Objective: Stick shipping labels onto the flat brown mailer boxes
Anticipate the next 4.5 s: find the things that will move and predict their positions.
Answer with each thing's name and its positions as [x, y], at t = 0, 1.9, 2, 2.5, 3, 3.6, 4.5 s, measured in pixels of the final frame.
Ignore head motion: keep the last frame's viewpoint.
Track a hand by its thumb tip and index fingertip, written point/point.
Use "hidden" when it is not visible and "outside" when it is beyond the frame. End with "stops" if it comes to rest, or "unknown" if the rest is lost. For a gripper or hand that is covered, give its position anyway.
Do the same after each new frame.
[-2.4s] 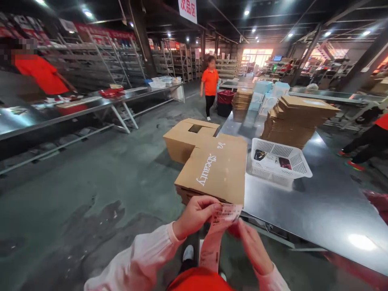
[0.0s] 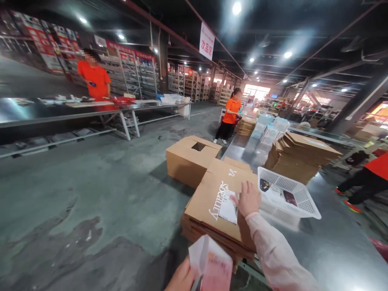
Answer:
strip of shipping labels: [211, 265] [246, 255] [248, 255] [228, 263] [221, 278] [208, 269] [201, 229]
flat brown mailer box: hidden [229, 200] [229, 200] [229, 200] [229, 200] [229, 200] [225, 208]
white shipping label: [229, 207] outside stops
white shipping label: hidden hidden hidden hidden hidden [227, 214] [234, 221]
right hand: [230, 194]/[236, 184] outside/[255, 271] [257, 288]/[245, 269] [239, 242]/[239, 230] [226, 253]/[225, 250] [231, 197]/[239, 187] [258, 246]/[260, 241]

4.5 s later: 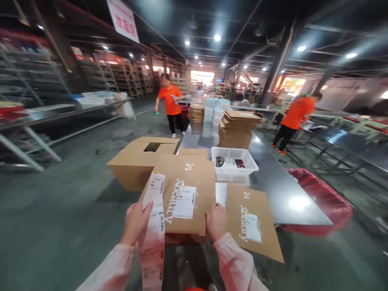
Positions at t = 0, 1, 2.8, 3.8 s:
strip of shipping labels: [153, 226] [144, 214] [154, 225] [173, 229]
flat brown mailer box: [182, 194] [175, 186] [248, 220] [209, 203]
white shipping label: [185, 202] [163, 197] [247, 226] hidden
left hand: [150, 203]/[150, 201] [148, 202]/[151, 201] [160, 222]/[156, 221] [172, 240]/[181, 230]
right hand: [208, 212]/[210, 206] [184, 205]/[177, 182] [274, 204]/[269, 205] [178, 187]/[182, 188]

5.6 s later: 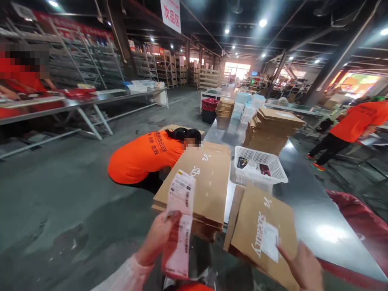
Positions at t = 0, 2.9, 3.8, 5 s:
strip of shipping labels: [179, 222] [204, 255] [186, 229] [166, 216]
flat brown mailer box: [266, 230] [255, 219] stops
white shipping label: hidden hidden [188, 218] [196, 185]
left hand: [183, 212]/[182, 215] [212, 235]/[211, 227] [185, 207]/[185, 217] [172, 197]/[177, 202]
right hand: [276, 242]/[285, 238] [213, 248]/[213, 226] [191, 207]/[195, 205] [187, 218]/[182, 208]

